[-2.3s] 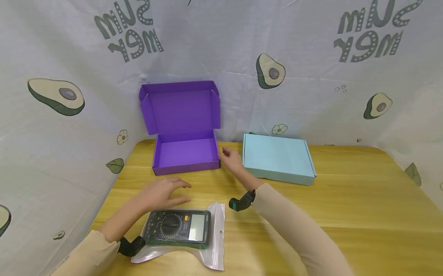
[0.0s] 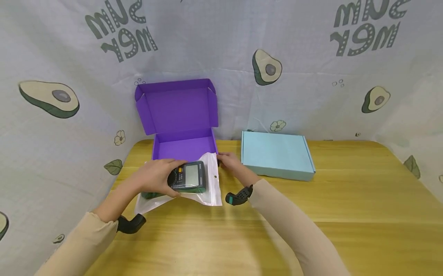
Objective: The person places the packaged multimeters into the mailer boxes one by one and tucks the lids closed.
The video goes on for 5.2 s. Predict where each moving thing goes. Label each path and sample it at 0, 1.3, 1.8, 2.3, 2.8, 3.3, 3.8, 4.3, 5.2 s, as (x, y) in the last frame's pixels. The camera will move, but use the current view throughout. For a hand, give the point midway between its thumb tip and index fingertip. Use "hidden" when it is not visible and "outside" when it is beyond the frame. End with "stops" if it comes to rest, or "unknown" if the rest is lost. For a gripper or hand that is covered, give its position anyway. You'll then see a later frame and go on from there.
multimeter in a clear plastic bag: (181, 179) (181, 142) (184, 145) (187, 148) (185, 149) stops
purple mailer box: (182, 136) (180, 125) (181, 125) (181, 128) (181, 131) (180, 133) (180, 133) (180, 134) (181, 138)
left hand: (190, 179) (190, 140) (193, 144) (197, 148) (192, 144) (146, 124) (143, 110) (149, 107) (141, 119)
right hand: (224, 155) (224, 156) (224, 156) (224, 156) (224, 155) (227, 142) (225, 114) (216, 117) (224, 125)

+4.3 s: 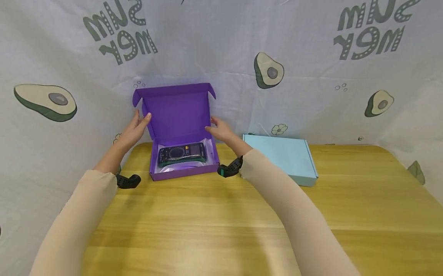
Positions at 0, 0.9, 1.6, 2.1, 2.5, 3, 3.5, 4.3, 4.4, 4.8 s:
purple mailer box: (180, 138) (181, 142) (183, 154) (183, 156) (183, 157) stops
left hand: (149, 111) (141, 123) (151, 150) (158, 163) (157, 167) (156, 171) (158, 174) (163, 159) stops
right hand: (216, 121) (225, 129) (224, 143) (223, 154) (223, 157) (225, 163) (225, 168) (219, 161) stops

